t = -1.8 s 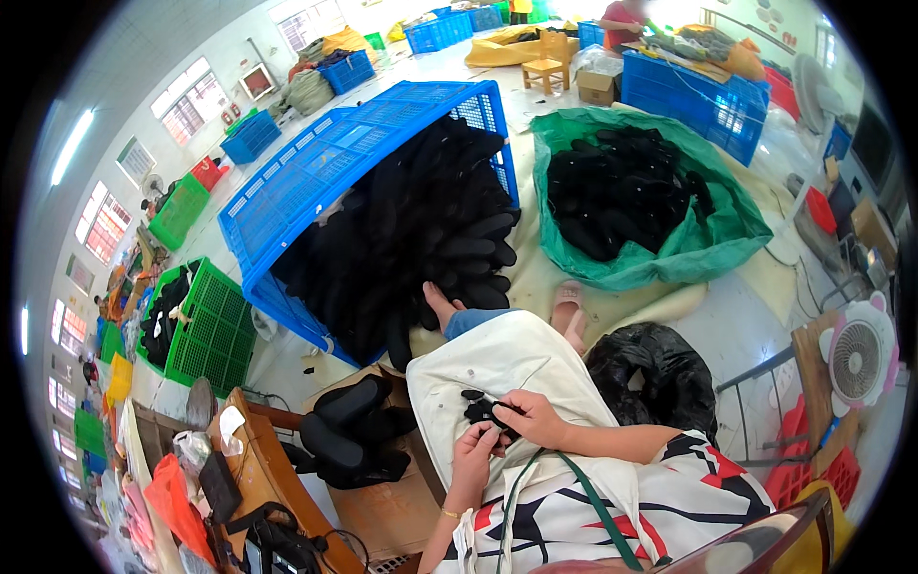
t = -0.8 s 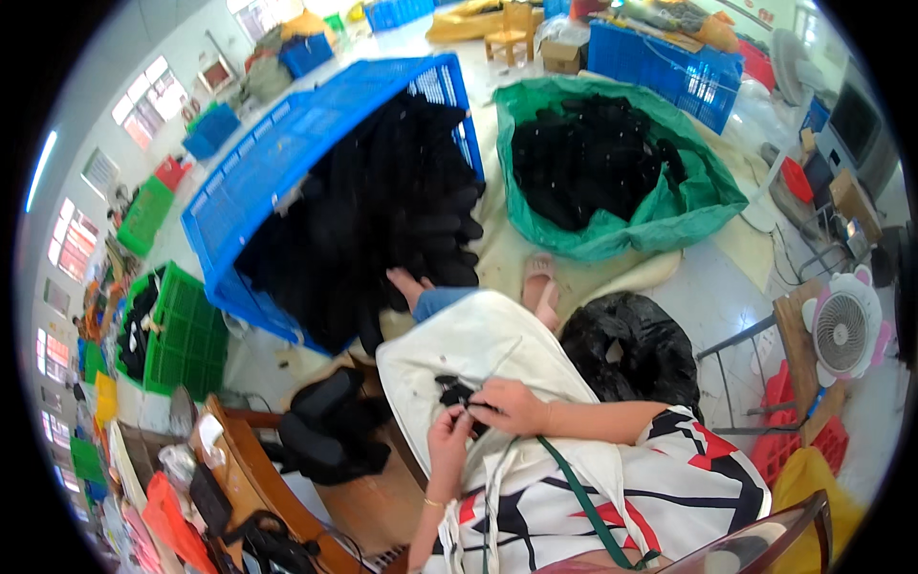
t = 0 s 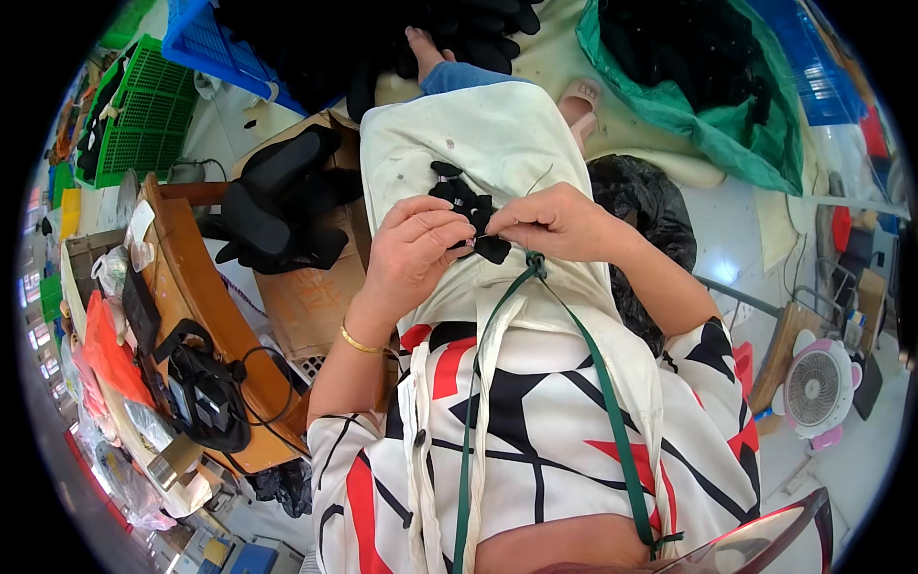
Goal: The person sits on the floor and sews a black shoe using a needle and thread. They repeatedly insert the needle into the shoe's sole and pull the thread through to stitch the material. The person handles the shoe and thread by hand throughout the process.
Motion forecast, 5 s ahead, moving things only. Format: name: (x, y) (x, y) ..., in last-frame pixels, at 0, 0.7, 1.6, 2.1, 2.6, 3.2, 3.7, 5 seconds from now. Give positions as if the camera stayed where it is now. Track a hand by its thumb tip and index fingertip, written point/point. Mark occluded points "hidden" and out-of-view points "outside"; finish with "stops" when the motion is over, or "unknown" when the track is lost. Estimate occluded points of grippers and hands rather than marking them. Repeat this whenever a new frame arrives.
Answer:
sewing needle with black thread: (480, 238) (484, 250) hidden hidden hidden hidden (470, 201) hidden
left hand: (464, 247)/(470, 229) (476, 264)/(476, 245) (483, 258)/(478, 251) (486, 260)/(481, 253) (467, 247)/(461, 239) (463, 254)/(458, 247) (468, 239)/(464, 232) (247, 220)/(246, 223)
right hand: (511, 235)/(496, 229) (496, 251)/(491, 251) (502, 221)/(495, 215) (491, 261)/(484, 261) (482, 245)/(486, 233) (480, 253)/(492, 246) (505, 178)/(496, 190) (475, 206)/(478, 203)

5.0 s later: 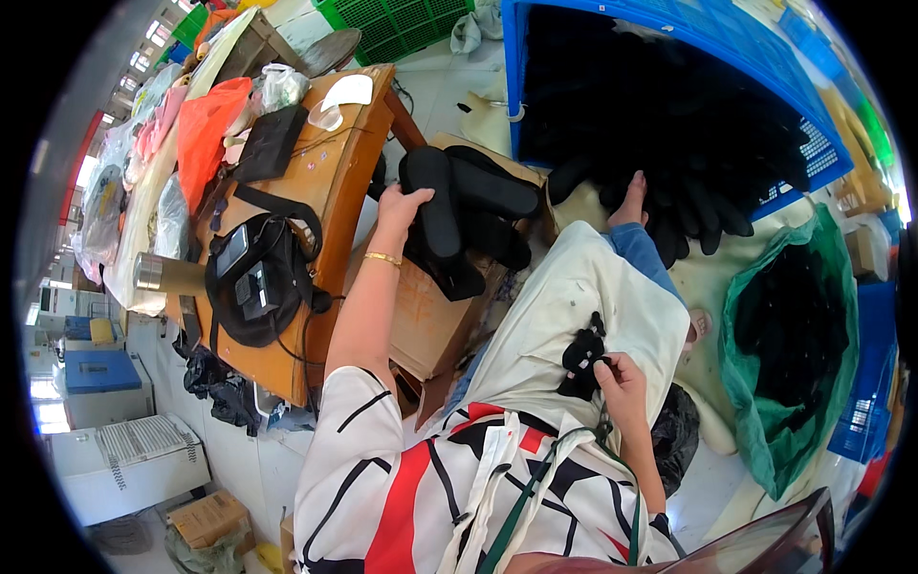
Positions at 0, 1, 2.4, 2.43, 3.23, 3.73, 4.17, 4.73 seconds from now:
black shoe: (433, 201) (557, 339) stops
sewing needle with black thread: hidden (616, 315) (583, 343) (583, 343) (581, 347) stops
left hand: (429, 193)/(421, 190) (561, 349)/(567, 333) (580, 334)/(574, 332) (580, 335)/(575, 332) (575, 340)/(570, 336) (575, 337)/(575, 334) (571, 341)/(562, 336) (574, 339)/(570, 337)
right hand: (597, 365)/(599, 363) (620, 324)/(616, 320) (588, 360)/(584, 357) (588, 360)/(584, 357) (586, 356)/(583, 357) (585, 366)/(581, 357) stops

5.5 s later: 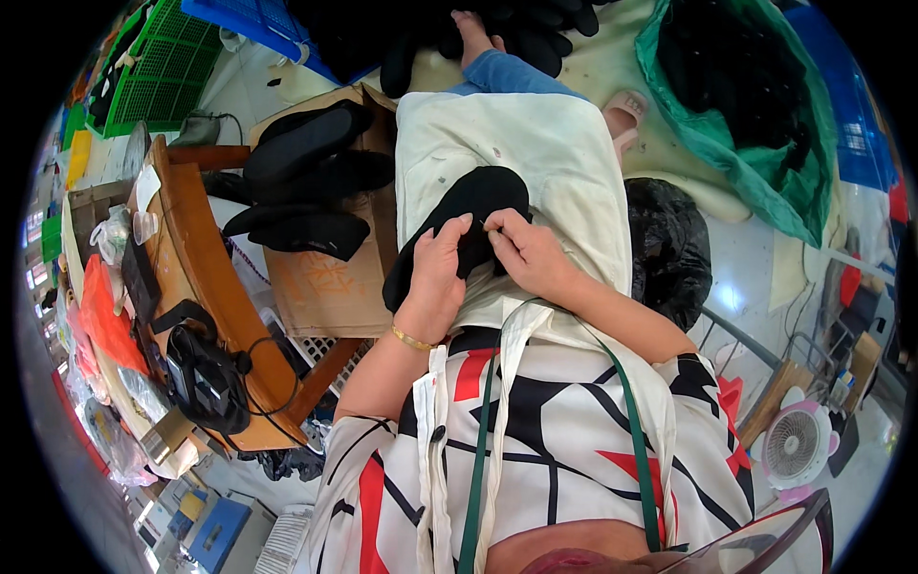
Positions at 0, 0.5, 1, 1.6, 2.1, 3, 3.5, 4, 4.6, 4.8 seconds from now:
black shoe: (459, 227) (452, 235) (499, 186) (523, 206) (517, 191) stops
sewing needle with black thread: (485, 227) (482, 207) (548, 185) (654, 189) (665, 197) (535, 232) stops
left hand: (469, 217)/(469, 218) (491, 229)/(491, 230) (517, 240)/(500, 222) (522, 233)/(519, 204) (527, 237)/(525, 232) (512, 219)/(517, 226) (516, 220)/(521, 227) (528, 237)/(528, 229) stops
right hand: (494, 237)/(495, 227) (500, 220)/(504, 211) (558, 178)/(558, 181) (668, 180)/(664, 187) (672, 191)/(669, 196) (552, 245)/(546, 237) (553, 245)/(547, 237) (545, 245)/(542, 249) (545, 249)/(541, 240) (545, 250)/(540, 242)

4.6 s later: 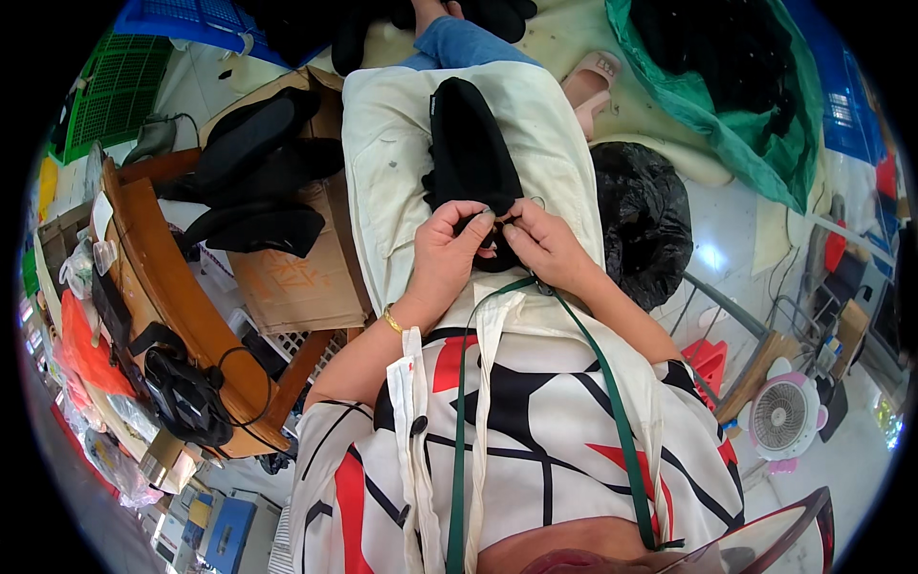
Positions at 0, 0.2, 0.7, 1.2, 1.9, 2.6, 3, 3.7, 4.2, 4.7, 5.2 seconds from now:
black shoe: (473, 165) (473, 165) (473, 165) (473, 165) (473, 165) (473, 165) (459, 173) stops
sewing needle with black thread: (499, 218) (499, 218) (502, 216) (504, 219) (484, 208) (479, 198) (468, 222) (553, 177) (570, 166) (462, 233) (463, 233)
small black bow with silver bead: (491, 215) (489, 215) (492, 212) (492, 213) (490, 213) (485, 212) (466, 227) (461, 250) (453, 244) (457, 239) (460, 240)
left hand: (487, 217)/(488, 211) (486, 217)/(487, 211) (493, 221)/(491, 217) (491, 220)/(491, 214) (490, 221)/(490, 218) (479, 216)/(481, 213) (463, 233)/(462, 221) (454, 257)/(458, 243) (444, 249)/(450, 239) (445, 256)/(453, 242) (447, 258)/(455, 241)
right hand: (508, 231)/(503, 221) (508, 232)/(502, 223) (504, 220)/(503, 219) (510, 227)/(500, 221) (501, 216)/(498, 209) (499, 205)/(484, 194) (477, 220)/(478, 219) (566, 168)/(557, 181) (578, 170)/(568, 171) (484, 239)/(475, 231) (481, 235)/(474, 229)

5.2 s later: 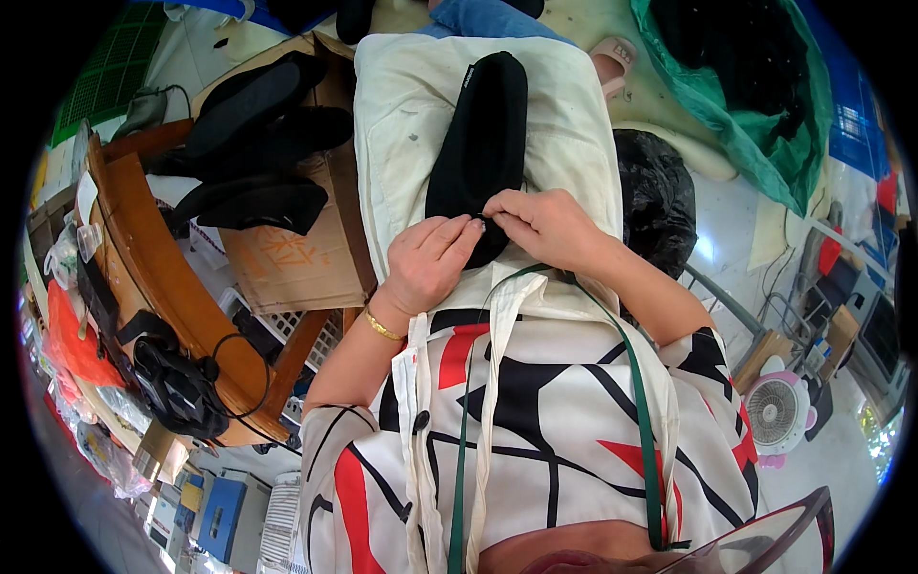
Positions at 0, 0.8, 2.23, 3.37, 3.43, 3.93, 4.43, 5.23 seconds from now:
black shoe: (479, 155) (484, 151) (483, 156) (482, 157) (483, 157) (486, 148) (492, 145) (486, 180)
sewing needle with black thread: (483, 215) (466, 210) (483, 220) (474, 216) (474, 215) hidden hidden (465, 85)
right hand: (503, 218)/(495, 212) (471, 202)/(476, 198) (507, 227)/(495, 218) (484, 216)/(491, 207) (483, 213)/(489, 204) (479, 204)/(486, 203) (461, 208)/(472, 204) (468, 82)/(465, 108)

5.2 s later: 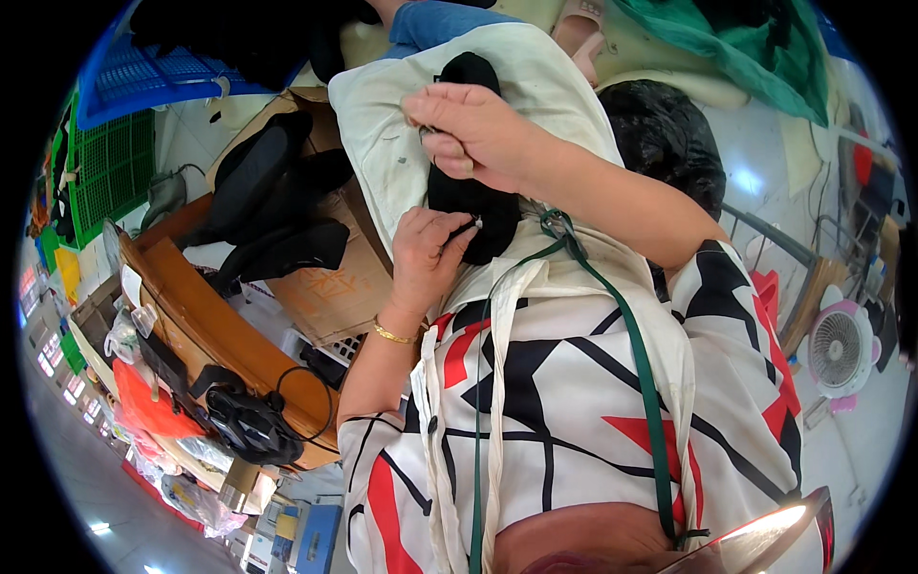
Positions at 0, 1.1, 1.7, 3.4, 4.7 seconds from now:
black shoe: (473, 179) (459, 154) (431, 189) (453, 190) (449, 180)
sewing needle with black thread: (406, 108) (513, 42) (518, 92) (365, 160) (468, 104)
small black bow with silver bead: (478, 222) (471, 199) (372, 175) hidden (384, 175)
left hand: (470, 232)/(466, 222) (463, 239)/(449, 246) (332, 161)/(334, 138) (368, 169)/(374, 178) (360, 170)/(369, 175)
right hand: (407, 105)/(415, 127) (532, 31)/(520, 56) (540, 82)/(535, 100) (402, 170)/(394, 163) (482, 100)/(485, 86)

